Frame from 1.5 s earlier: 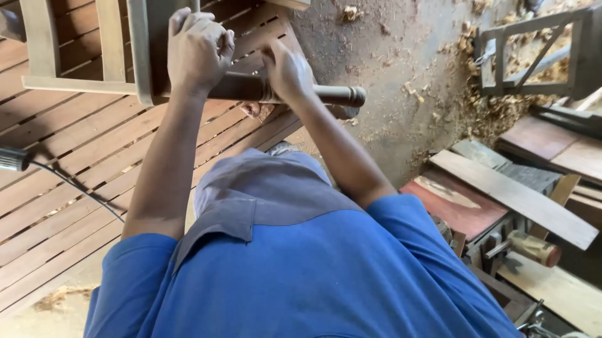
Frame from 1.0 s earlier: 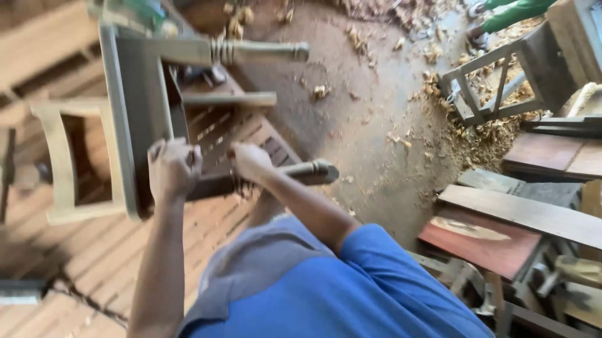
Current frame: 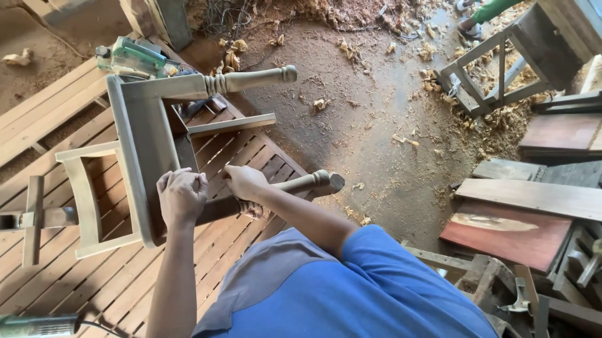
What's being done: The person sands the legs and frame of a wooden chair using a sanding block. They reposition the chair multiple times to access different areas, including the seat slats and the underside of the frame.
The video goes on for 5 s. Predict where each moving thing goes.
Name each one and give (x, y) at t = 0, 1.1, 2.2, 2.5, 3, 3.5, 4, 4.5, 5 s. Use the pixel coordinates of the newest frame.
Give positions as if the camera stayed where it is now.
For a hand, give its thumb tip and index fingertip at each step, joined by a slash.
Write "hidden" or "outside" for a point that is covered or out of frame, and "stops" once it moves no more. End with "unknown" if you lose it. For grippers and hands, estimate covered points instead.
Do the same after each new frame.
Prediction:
wooden chair with turned legs: (150, 150) (155, 193) (153, 206) (152, 208) (159, 166) (166, 160) (177, 174) stops
piece of brown sandpaper: (227, 173) (231, 179) hidden hidden (278, 174) (276, 173) (287, 190) (272, 202) (304, 225)
left hand: (201, 175)/(200, 178) (199, 174)/(197, 181) (200, 175)/(198, 187) (200, 173)/(198, 186) (256, 219)/(243, 195) (242, 215)/(239, 212) (291, 206)/(276, 185) (274, 210)/(265, 191) (316, 232)/(303, 218)
right hand: (226, 180)/(225, 180) (232, 182)/(232, 184) (242, 174)/(241, 180) (238, 181)/(241, 182) (277, 163)/(277, 157) (275, 169)/(274, 160) (285, 180)/(287, 170) (277, 194)/(284, 192) (306, 205)/(307, 211)

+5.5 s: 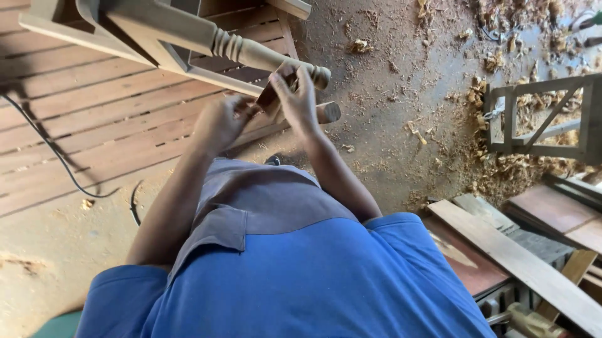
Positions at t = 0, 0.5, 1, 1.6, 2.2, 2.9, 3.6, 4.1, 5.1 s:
wooden chair with turned legs: (155, 23) outside outside outside outside outside outside outside outside
piece of brown sandpaper: (273, 92) (236, 7) (224, 19) (226, 16) (229, 14) (222, 14) hidden hidden (218, 30)
left hand: (261, 108)/(254, 104) outside outside outside outside outside outside outside outside
right hand: (270, 77)/(280, 76) (231, 7)/(240, 9) (219, 5)/(230, 19) (220, 3)/(229, 9) (222, 6)/(233, 18) (218, 13)/(227, 20) (221, 0)/(225, 16) (220, 2)/(226, 15) (222, 18)/(230, 17)

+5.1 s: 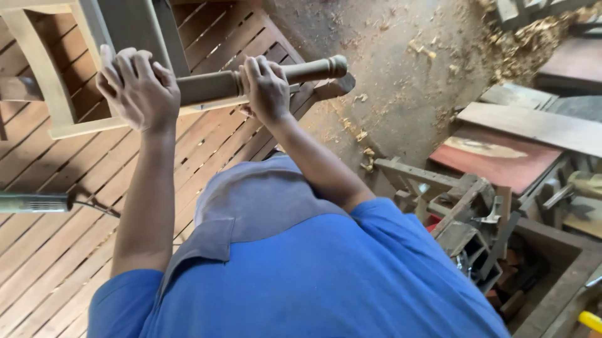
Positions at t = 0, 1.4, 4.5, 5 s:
wooden chair with turned legs: (136, 47) (155, 81) (151, 48) (148, 33)
piece of brown sandpaper: (242, 80) hidden hidden (274, 8)
left hand: (153, 66)/(148, 61) (177, 77)/(166, 69) (227, 36)/(214, 8) (230, 49)/(225, 1)
right hand: (242, 68)/(247, 62) (245, 60)/(250, 57) outside outside

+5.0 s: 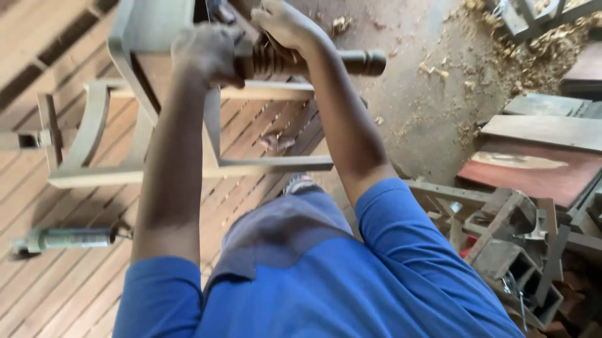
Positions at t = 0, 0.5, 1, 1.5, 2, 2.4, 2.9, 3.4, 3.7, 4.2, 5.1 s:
wooden chair with turned legs: (174, 80) (179, 47) (185, 51) (180, 54) (175, 48) (170, 43) (174, 42) (172, 45) (173, 40) (169, 30) (170, 35)
piece of brown sandpaper: (278, 47) (265, 31) (249, 12) outside outside outside outside (260, 16) (266, 26) (275, 42) outside
left hand: (242, 86)/(237, 47) (243, 71)/(237, 34) (250, 65)/(241, 34) (244, 47)/(234, 16) (247, 48)/(233, 17) (246, 46)/(231, 12) (243, 46)/(232, 19) (241, 46)/(230, 17) (245, 41)/(233, 7) (243, 34)/(223, 5) (243, 39)/(229, 1)
right hand: (255, 8)/(262, 21) (254, 17)/(260, 21) (256, 6)/(257, 12) outside outside outside outside outside outside (264, 45)/(273, 50) outside

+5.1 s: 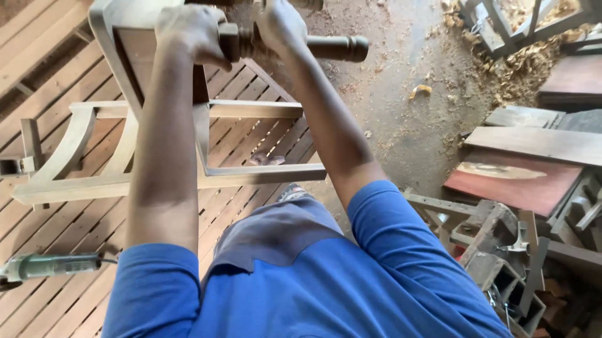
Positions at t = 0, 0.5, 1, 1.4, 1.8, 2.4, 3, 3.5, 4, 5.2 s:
wooden chair with turned legs: (160, 70) (180, 94) (207, 121) (204, 102) stops
piece of brown sandpaper: (259, 33) (245, 42) (231, 31) (266, 53) (253, 70) (254, 66) (250, 42) (253, 40) (255, 41) (254, 31)
left hand: (232, 71)/(218, 36) (238, 87)/(204, 53) (207, 101)/(181, 55) (279, 67)/(264, 49) (233, 83)/(228, 68) (254, 74)/(240, 91) (242, 52)/(237, 72) (253, 59)/(239, 54) (249, 40)/(237, 38) (252, 32)/(239, 32)
right hand: (257, 5)/(258, 12) (267, 44)/(259, 23) (257, 28)/(251, 10) (264, 55)/(261, 56) (260, 65)/(258, 68) (260, 44)/(256, 37) (260, 35)/(254, 22) (271, 21)/(265, 13) (268, 29)/(265, 22) (269, 28)/(261, 18)

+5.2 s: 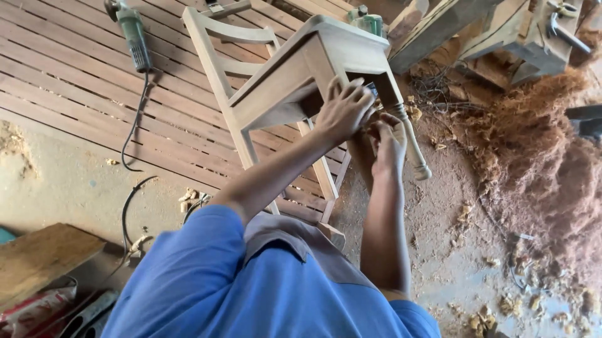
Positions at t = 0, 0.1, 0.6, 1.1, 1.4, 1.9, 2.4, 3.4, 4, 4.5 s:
piece of brown sandpaper: (373, 115) (378, 116) (373, 120) (389, 110) (380, 112) (389, 113) (385, 113) (380, 109) (383, 112) (388, 108)
left hand: (372, 115)/(368, 105) (375, 113)/(370, 104) (369, 114)/(367, 103) (386, 110)/(382, 103) (375, 114)/(370, 106) (387, 110)/(381, 102) (367, 117)/(369, 109) (359, 113)/(353, 110) (366, 101)/(352, 105) (379, 87)/(377, 92)
right hand: (381, 123)/(385, 116) (389, 124)/(394, 118) (386, 119)/(388, 115) (394, 119)/(399, 113) (392, 120)/(396, 115) (397, 121)/(402, 115) (397, 121)/(401, 115) (396, 119)/(400, 114) (394, 118)/(396, 113) (397, 115)/(401, 111)

